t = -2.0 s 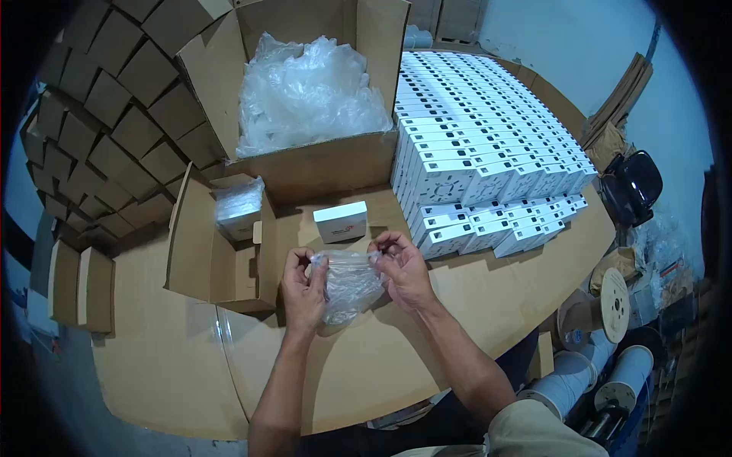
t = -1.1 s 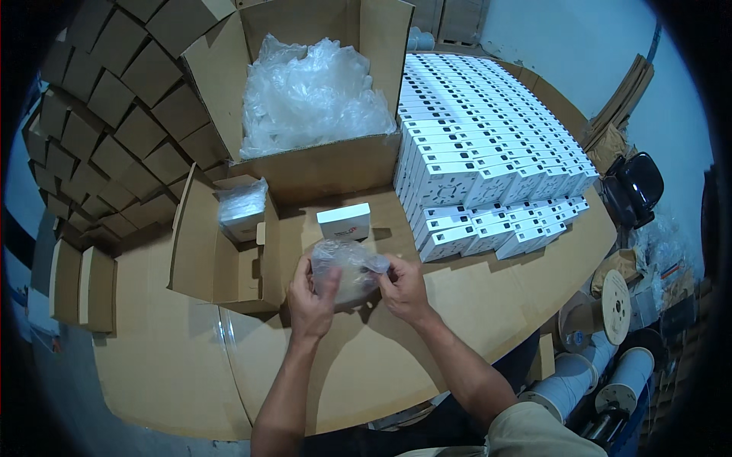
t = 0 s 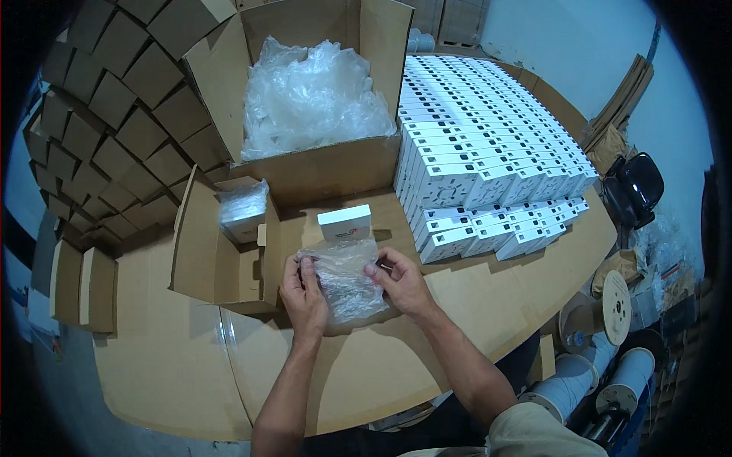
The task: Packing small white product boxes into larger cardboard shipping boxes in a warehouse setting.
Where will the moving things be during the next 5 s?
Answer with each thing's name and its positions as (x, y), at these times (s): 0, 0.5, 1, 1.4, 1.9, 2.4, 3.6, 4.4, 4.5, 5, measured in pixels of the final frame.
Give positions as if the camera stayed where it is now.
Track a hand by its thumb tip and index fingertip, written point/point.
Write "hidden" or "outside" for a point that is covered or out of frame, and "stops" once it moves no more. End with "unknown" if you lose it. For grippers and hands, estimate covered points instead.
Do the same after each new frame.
clear plastic bag: (347, 282) (352, 281) (356, 285) (350, 287) (354, 286) (354, 287) (340, 287) (337, 270) (335, 266) (340, 271)
left hand: (304, 256)/(314, 264) (318, 259)/(322, 260) (321, 261)/(327, 268) (311, 259)/(318, 263) (317, 258)/(325, 264) (340, 265)/(333, 266) (353, 279)/(323, 262) (359, 285)/(332, 263) (356, 283)/(330, 263) (355, 292)/(331, 267)
right hand: (366, 266)/(367, 267) (379, 254)/(370, 251) (382, 247)/(369, 254) (364, 257)/(368, 263) (384, 248)/(376, 262) (371, 255)/(366, 260) (355, 275)/(358, 264) (360, 223)/(345, 218) (395, 198)/(378, 185) (364, 230)/(364, 207)

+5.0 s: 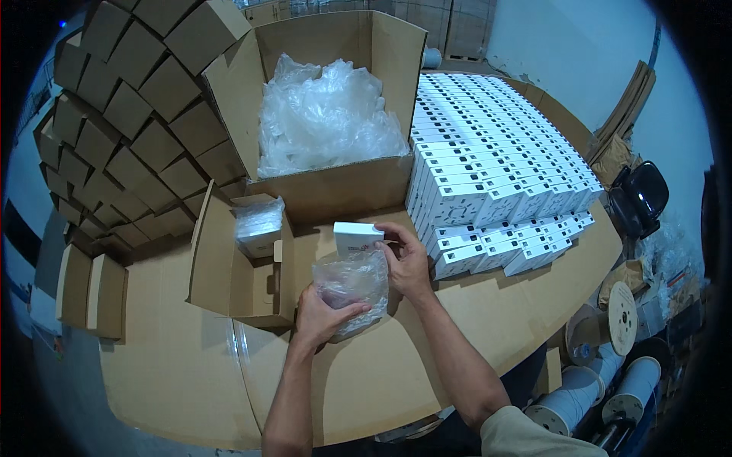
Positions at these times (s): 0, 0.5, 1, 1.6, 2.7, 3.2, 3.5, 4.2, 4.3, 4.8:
small white product box with logo: (358, 240) (363, 220) (357, 241) (360, 262) (354, 284) (345, 270) (349, 275) stops
clear plastic bag: (352, 287) (354, 290) (352, 294) (355, 299) (352, 278) (345, 265) (349, 272) stops
left hand: (367, 307)/(343, 283) (369, 310)/(349, 283) (365, 308)/(346, 282) (370, 307)/(347, 275) (315, 263)/(330, 254) (330, 265)/(324, 242) (346, 270)/(341, 263) (332, 262)/(324, 276) (332, 262)/(324, 275) (331, 262)/(325, 262)
right hand: (376, 247)/(376, 225) (388, 235)/(399, 225) (386, 241)/(394, 234) (384, 247)/(391, 237) (376, 252)/(375, 247) (369, 262)/(370, 244) (366, 271)/(361, 254) (373, 257)/(383, 261) (374, 255)/(377, 252) (368, 275)/(360, 263)

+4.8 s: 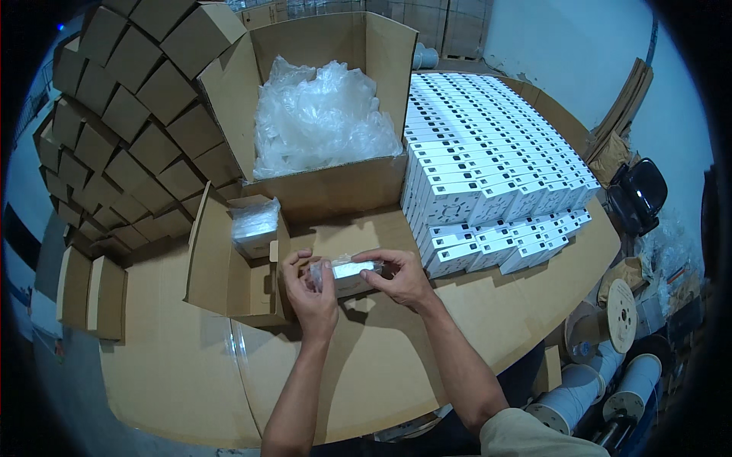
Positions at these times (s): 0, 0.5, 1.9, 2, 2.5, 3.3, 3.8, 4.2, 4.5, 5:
small white product box with logo: (349, 276) (352, 274) (260, 227) (255, 230) (252, 239) stops
clear plastic bag: (347, 274) (351, 274) (256, 227) (253, 230) (250, 238) stops
small white product box with logo: hidden hidden hidden hidden hidden hidden (547, 250) (548, 252) (548, 264) (514, 287)
left hand: (327, 261)/(321, 261) (350, 277)/(341, 262) (371, 371)/(339, 337) (372, 370)/(341, 337) (371, 369)/(339, 335) (369, 318)/(343, 281) (353, 268)/(335, 240) (347, 269)/(333, 239) (346, 268)/(332, 240) (368, 283)/(370, 275)
right hand: (364, 274)/(356, 262) (367, 272)/(360, 260) (288, 222)/(282, 208) (284, 220)/(276, 206) (273, 238)/(262, 227) (333, 273)/(326, 229) (556, 256)/(563, 231) (553, 265)/(559, 245) (556, 277)/(557, 260) (521, 298)/(521, 280)

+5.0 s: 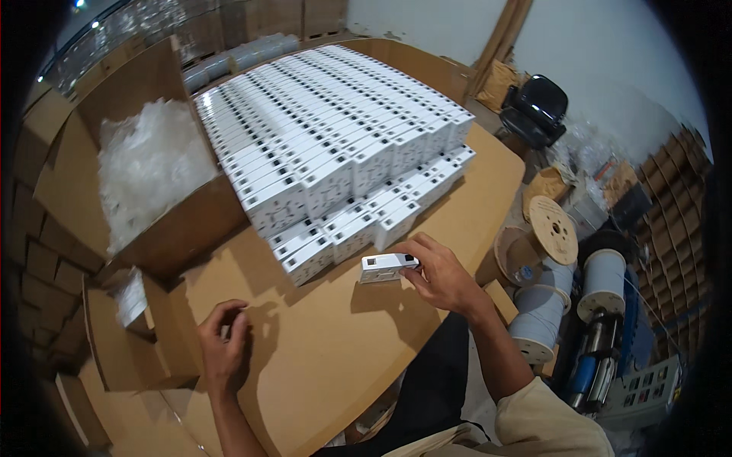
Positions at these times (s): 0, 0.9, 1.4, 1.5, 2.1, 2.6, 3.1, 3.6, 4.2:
small white product box with logo: (388, 267) (200, 277) (210, 278) (210, 280) (199, 282) stops
clear plastic bag: hidden hidden hidden hidden hidden (150, 123) (134, 109) (143, 227) (244, 328)
left hand: (239, 315)/(240, 306) (201, 295)/(194, 283) (210, 298)/(198, 285) (209, 299)/(198, 286) (173, 246)/(164, 234) (163, 134)/(150, 129) (126, 109)/(122, 112) (116, 231)/(112, 220) (223, 317)/(219, 309)
right hand: (408, 272)/(399, 254) (236, 277)/(228, 265) (245, 272)/(238, 249) (245, 275)/(239, 251) (266, 274)/(253, 248) (263, 281)/(252, 256) (259, 281)/(249, 256) (264, 280)/(253, 261) (249, 313)/(249, 311)

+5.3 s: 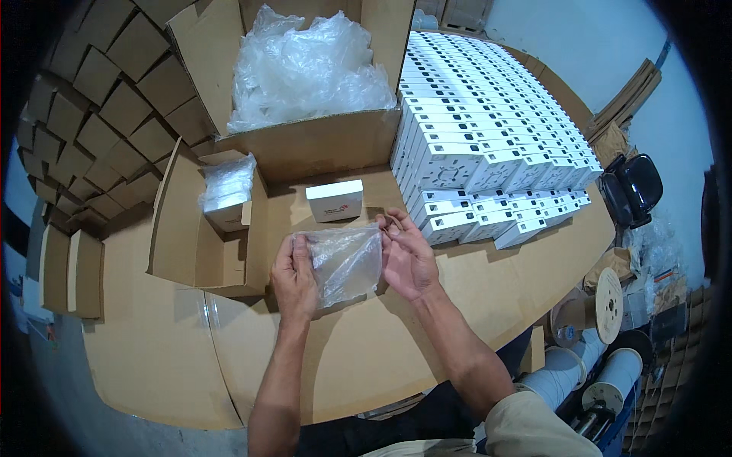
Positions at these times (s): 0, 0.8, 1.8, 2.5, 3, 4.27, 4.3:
clear plastic bag: (344, 264) (349, 287) (349, 263) (347, 270) stops
left hand: (299, 236)/(313, 249) (324, 247)/(328, 252) (317, 243)/(326, 254) (333, 246)/(322, 242) (337, 252)/(320, 241) (358, 278)/(327, 239) (357, 279)/(328, 241)
right hand: (390, 226)/(388, 213) (359, 254)/(363, 255) (388, 217)/(370, 225) (379, 224)/(368, 231) (356, 247)/(361, 228) (357, 269)/(344, 247) (357, 271)/(344, 249)

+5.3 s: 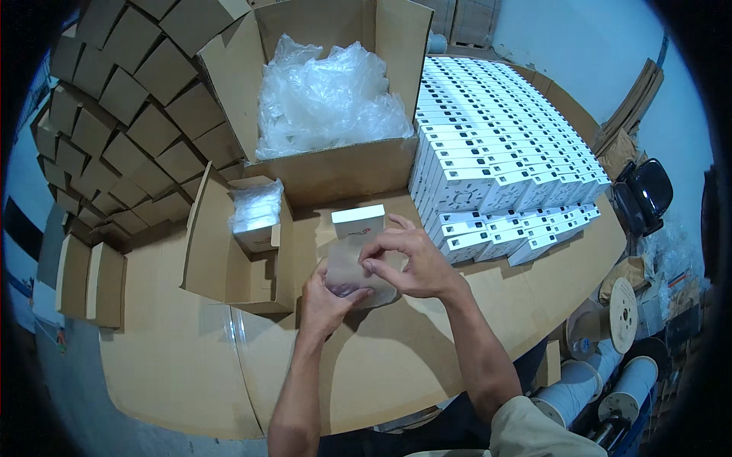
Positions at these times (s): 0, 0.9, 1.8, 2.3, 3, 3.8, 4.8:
small white product box with logo: (358, 223) (361, 215) (360, 216) (355, 237) (353, 242) (360, 273) (358, 259)
clear plastic bag: (359, 272) (353, 265) (349, 264) (350, 274) (354, 277) (354, 269) (357, 254)
left hand: (372, 291)/(347, 264) (366, 287)/(344, 264) (361, 284)/(339, 263) (365, 281)/(343, 261) (344, 256)/(337, 252) (332, 252)/(338, 251) (349, 259)/(343, 248)
right hand: (371, 267)/(368, 262) (382, 221)/(386, 199) (392, 216)/(400, 210) (383, 225)/(389, 216) (363, 251)/(361, 241) (375, 233)/(362, 224) (372, 258)/(364, 238)

